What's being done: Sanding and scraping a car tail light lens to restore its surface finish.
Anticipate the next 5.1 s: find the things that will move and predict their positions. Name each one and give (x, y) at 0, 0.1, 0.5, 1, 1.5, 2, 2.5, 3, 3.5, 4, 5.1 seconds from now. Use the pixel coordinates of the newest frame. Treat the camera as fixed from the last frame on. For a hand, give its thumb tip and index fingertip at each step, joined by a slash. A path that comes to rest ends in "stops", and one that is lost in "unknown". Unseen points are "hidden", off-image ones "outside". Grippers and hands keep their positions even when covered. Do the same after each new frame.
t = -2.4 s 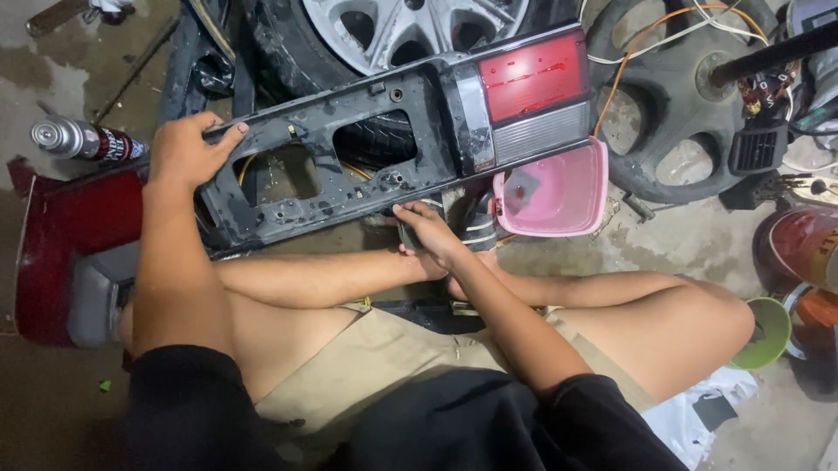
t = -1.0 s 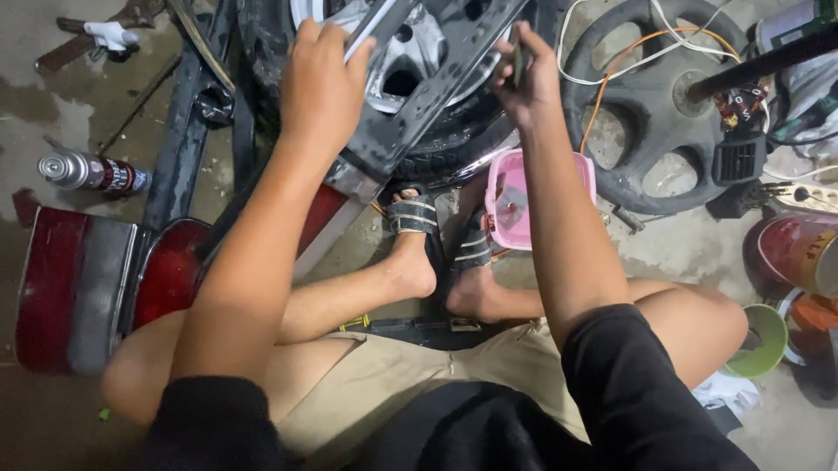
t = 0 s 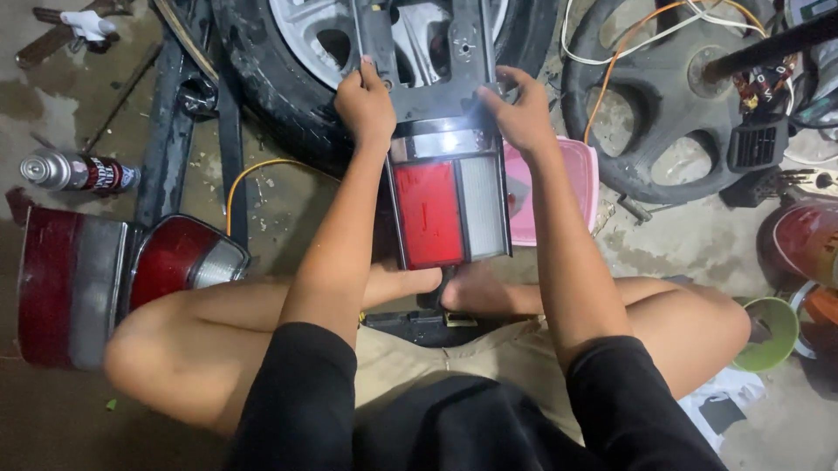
red and clear tail light panel with black frame: (439, 124) (438, 123) (439, 132) (437, 146) (446, 165) (452, 172) (446, 169) (441, 146) stops
grey sandpaper piece: (508, 94) (505, 97) (530, 115) (532, 195) (537, 207) (560, 180) (487, 180) (487, 187) (487, 216) (484, 196) (482, 189)
left hand: (366, 62)/(379, 86) (364, 61)/(376, 87) (371, 72)/(358, 60) (415, 215)/(370, 176) (410, 213)/(383, 179) (447, 203)/(432, 172) (459, 211)/(441, 169) (460, 203)/(438, 163) (462, 202)/(439, 165) (461, 201)/(437, 166) (446, 199)/(435, 170)
right hand: (483, 94)/(494, 71) (481, 96)/(495, 74) (517, 129)/(526, 101) (529, 197)/(527, 197) (543, 203)/(537, 200) (570, 211)/(555, 164) (461, 222)/(478, 173) (454, 244)/(474, 185) (453, 263)/(477, 206) (442, 234)/(468, 183) (440, 230)/(473, 178)

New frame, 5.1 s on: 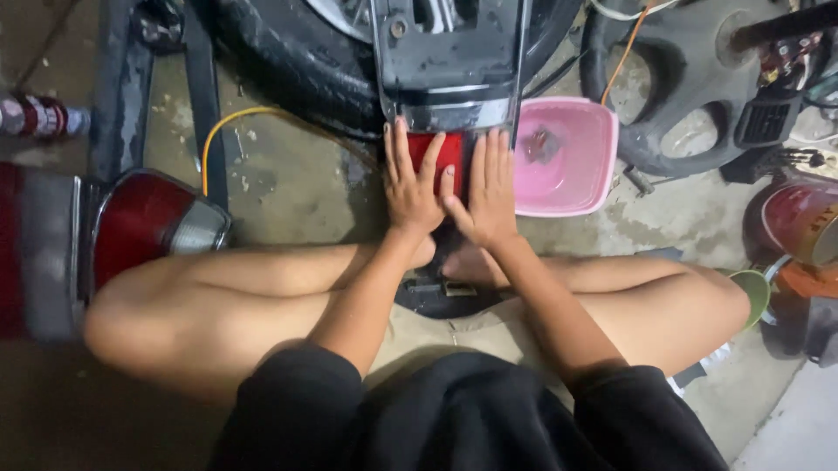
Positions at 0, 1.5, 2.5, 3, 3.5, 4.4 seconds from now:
grey sandpaper piece: (488, 154) (489, 159) (490, 162) (490, 188) stops
left hand: (453, 165)/(444, 132) (457, 168)/(447, 136) (456, 172)/(447, 140) (456, 169)/(448, 135) (455, 171)/(443, 137) (480, 180)/(442, 131)
right hand: (441, 196)/(480, 141) (440, 204)/(478, 145) (440, 196)/(480, 144) (439, 234)/(476, 173) (459, 227)/(474, 181) (527, 86)/(533, 84)

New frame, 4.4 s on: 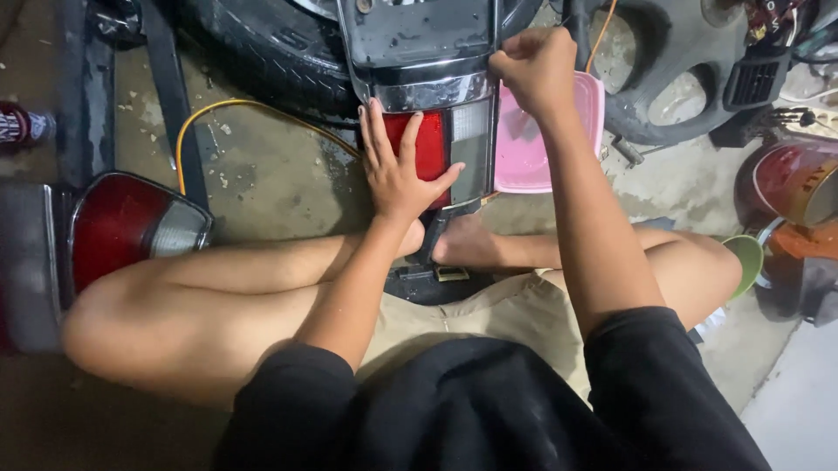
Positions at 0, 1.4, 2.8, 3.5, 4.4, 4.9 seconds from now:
red and clear tail light panel with black frame: (426, 94) (427, 105) (428, 114) (428, 119) (428, 123) (432, 127)
right hand: (501, 59)/(508, 56) (507, 69)/(508, 63) (498, 93)/(495, 94) (497, 90)/(498, 94) (502, 114)/(495, 85) (497, 106)/(494, 87)

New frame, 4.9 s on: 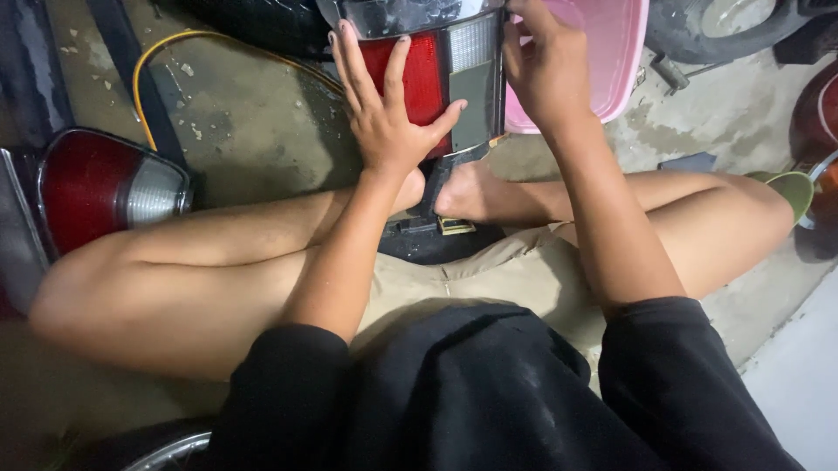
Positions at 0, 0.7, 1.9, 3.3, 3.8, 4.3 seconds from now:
grey sandpaper piece: (471, 106) (472, 106) (471, 107) (469, 103) (470, 100) (459, 76)
left hand: (462, 95)/(403, 39) (462, 97)/(404, 42) (462, 97)/(404, 42) (460, 92)/(400, 37) (459, 91)/(400, 35) (448, 86)/(395, 31)
right hand: (510, 33)/(506, 7) (512, 45)/(506, 3) (515, 45)/(507, 13) (500, 38)/(495, 7) (525, 41)/(519, 20) (465, 127)/(477, 88)

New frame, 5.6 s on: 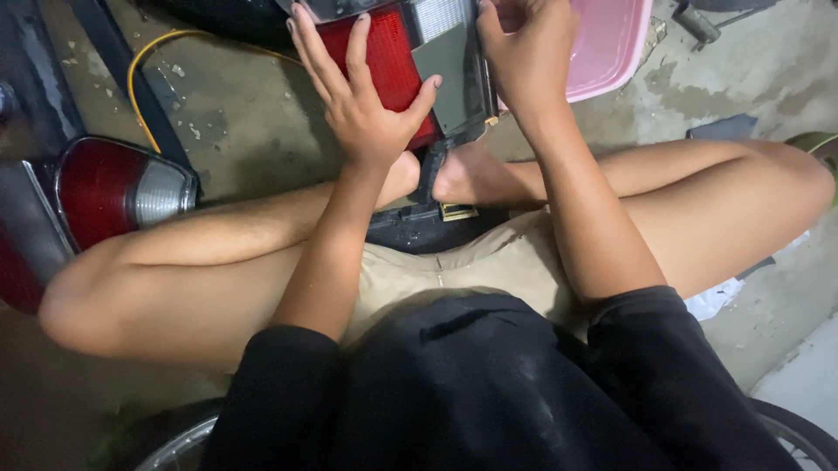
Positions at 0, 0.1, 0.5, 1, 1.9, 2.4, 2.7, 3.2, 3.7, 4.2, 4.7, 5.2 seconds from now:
right hand: (488, 3)/(491, 0) (488, 7)/(491, 4) (485, 9)/(486, 6) (484, 11)/(487, 8) (481, 11)/(482, 9) (480, 18)/(480, 8) (480, 16)/(484, 10) (484, 8)/(494, 13) (481, 13)/(483, 11) (480, 8)/(493, 16) (548, 19)/(533, 18) (569, 88)/(548, 80)

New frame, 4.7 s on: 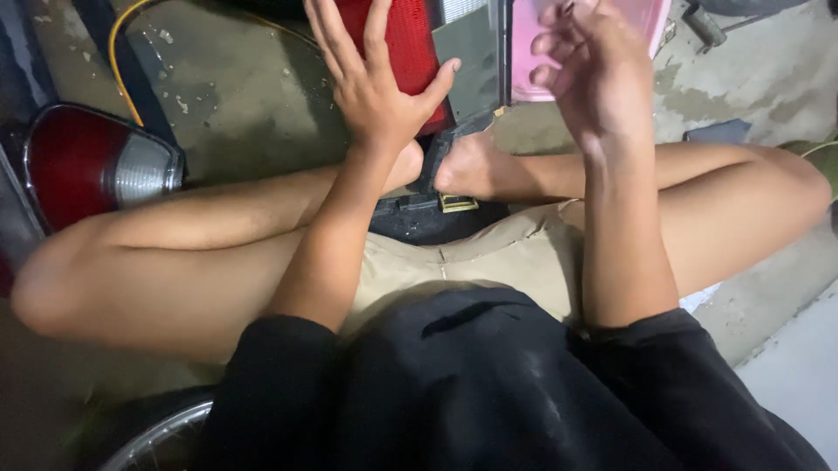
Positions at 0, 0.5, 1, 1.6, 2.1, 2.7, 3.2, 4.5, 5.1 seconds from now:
red and clear tail light panel with black frame: (422, 55) (417, 52) (421, 52) (422, 51) (427, 45) (435, 46) (432, 49) (439, 47) (433, 41)
grey sandpaper piece: (469, 63) (467, 62) (469, 62) (468, 61) (474, 58) (482, 63) (481, 62) (486, 61) (483, 46)
left hand: (454, 54)/outside (451, 54)/outside (452, 53)/outside (453, 52)/outside (459, 50)/outside (464, 53)/outside (463, 55)/outside (471, 59)/outside (417, 33)/outside
right hand: (583, 10)/(567, 8) (609, 83)/(588, 73) (638, 122)/(624, 124) (647, 169)/(639, 155) (568, 5)/(567, 7) outside outside outside (472, 91)/(499, 19)

